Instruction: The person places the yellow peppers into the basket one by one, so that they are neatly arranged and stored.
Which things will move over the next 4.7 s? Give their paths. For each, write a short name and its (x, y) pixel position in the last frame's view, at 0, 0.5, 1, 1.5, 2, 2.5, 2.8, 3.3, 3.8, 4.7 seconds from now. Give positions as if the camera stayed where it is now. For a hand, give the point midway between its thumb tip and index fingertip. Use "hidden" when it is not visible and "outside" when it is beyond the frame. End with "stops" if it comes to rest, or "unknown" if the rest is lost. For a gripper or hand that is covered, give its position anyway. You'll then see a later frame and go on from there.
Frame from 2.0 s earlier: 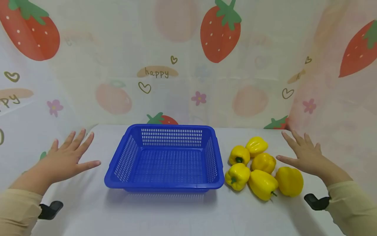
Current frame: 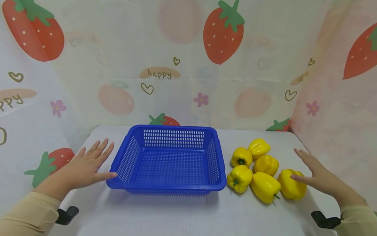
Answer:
yellow bell pepper: (292, 184) (292, 184) (292, 184) (292, 184) (292, 183) (292, 183) (291, 182) (293, 178) (294, 163) (262, 145)
left hand: (119, 156) (121, 159) (123, 161) (125, 165) (125, 167) unknown
right hand: (283, 159) (282, 169) (281, 175) (282, 178) (283, 177) (285, 178) (285, 177) (288, 174) (287, 159) (257, 142)

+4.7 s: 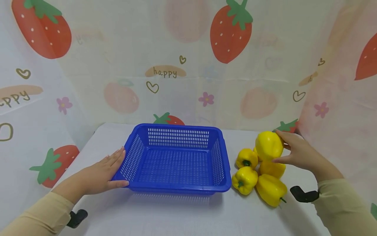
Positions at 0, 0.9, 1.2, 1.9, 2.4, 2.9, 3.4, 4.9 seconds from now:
yellow bell pepper: (269, 146) (232, 140) (221, 138) (196, 142) (182, 140) (169, 142) (158, 146) (154, 151)
right hand: (264, 143) (229, 137) (219, 135) (195, 138) (181, 137) (170, 139) (160, 143) (154, 147)

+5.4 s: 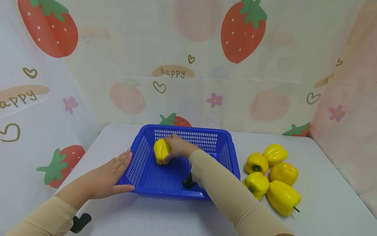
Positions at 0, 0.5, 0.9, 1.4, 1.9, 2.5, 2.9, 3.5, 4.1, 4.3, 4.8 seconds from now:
right hand: (162, 148) (164, 147) (166, 141) (171, 136) (178, 134) (190, 133) (203, 135) (230, 138) (250, 151) (257, 156) (269, 166)

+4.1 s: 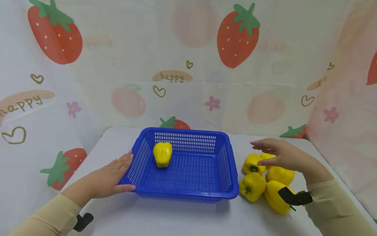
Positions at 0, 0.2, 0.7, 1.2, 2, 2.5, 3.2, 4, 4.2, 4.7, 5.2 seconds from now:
right hand: (247, 151) (253, 156) (265, 166) (270, 176) (271, 186) (272, 190) (275, 187) (273, 184) (271, 183) stops

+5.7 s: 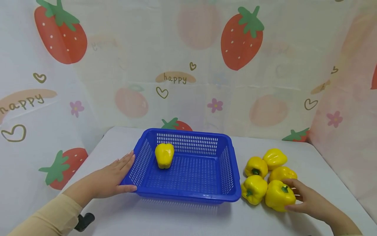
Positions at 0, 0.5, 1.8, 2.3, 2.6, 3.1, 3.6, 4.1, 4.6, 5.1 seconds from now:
yellow bell pepper: (280, 196) (285, 193) (280, 173) (267, 161) (255, 154) (236, 148) (219, 147) (203, 148) (191, 150) (187, 152)
right hand: (273, 188) (277, 183) (274, 163) (261, 153) (250, 147) (233, 142) (216, 140) (201, 141) (190, 142) (185, 144)

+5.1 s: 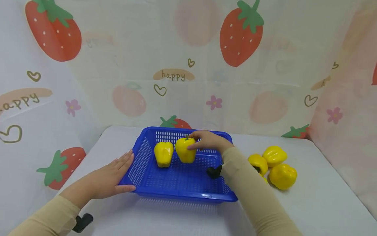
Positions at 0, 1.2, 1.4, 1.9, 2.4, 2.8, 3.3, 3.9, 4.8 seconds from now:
yellow bell pepper: (186, 150) (186, 155) stops
right hand: (185, 142) (185, 151) (186, 151) (184, 149) (183, 151) (185, 149) (186, 147) (188, 141) (199, 127)

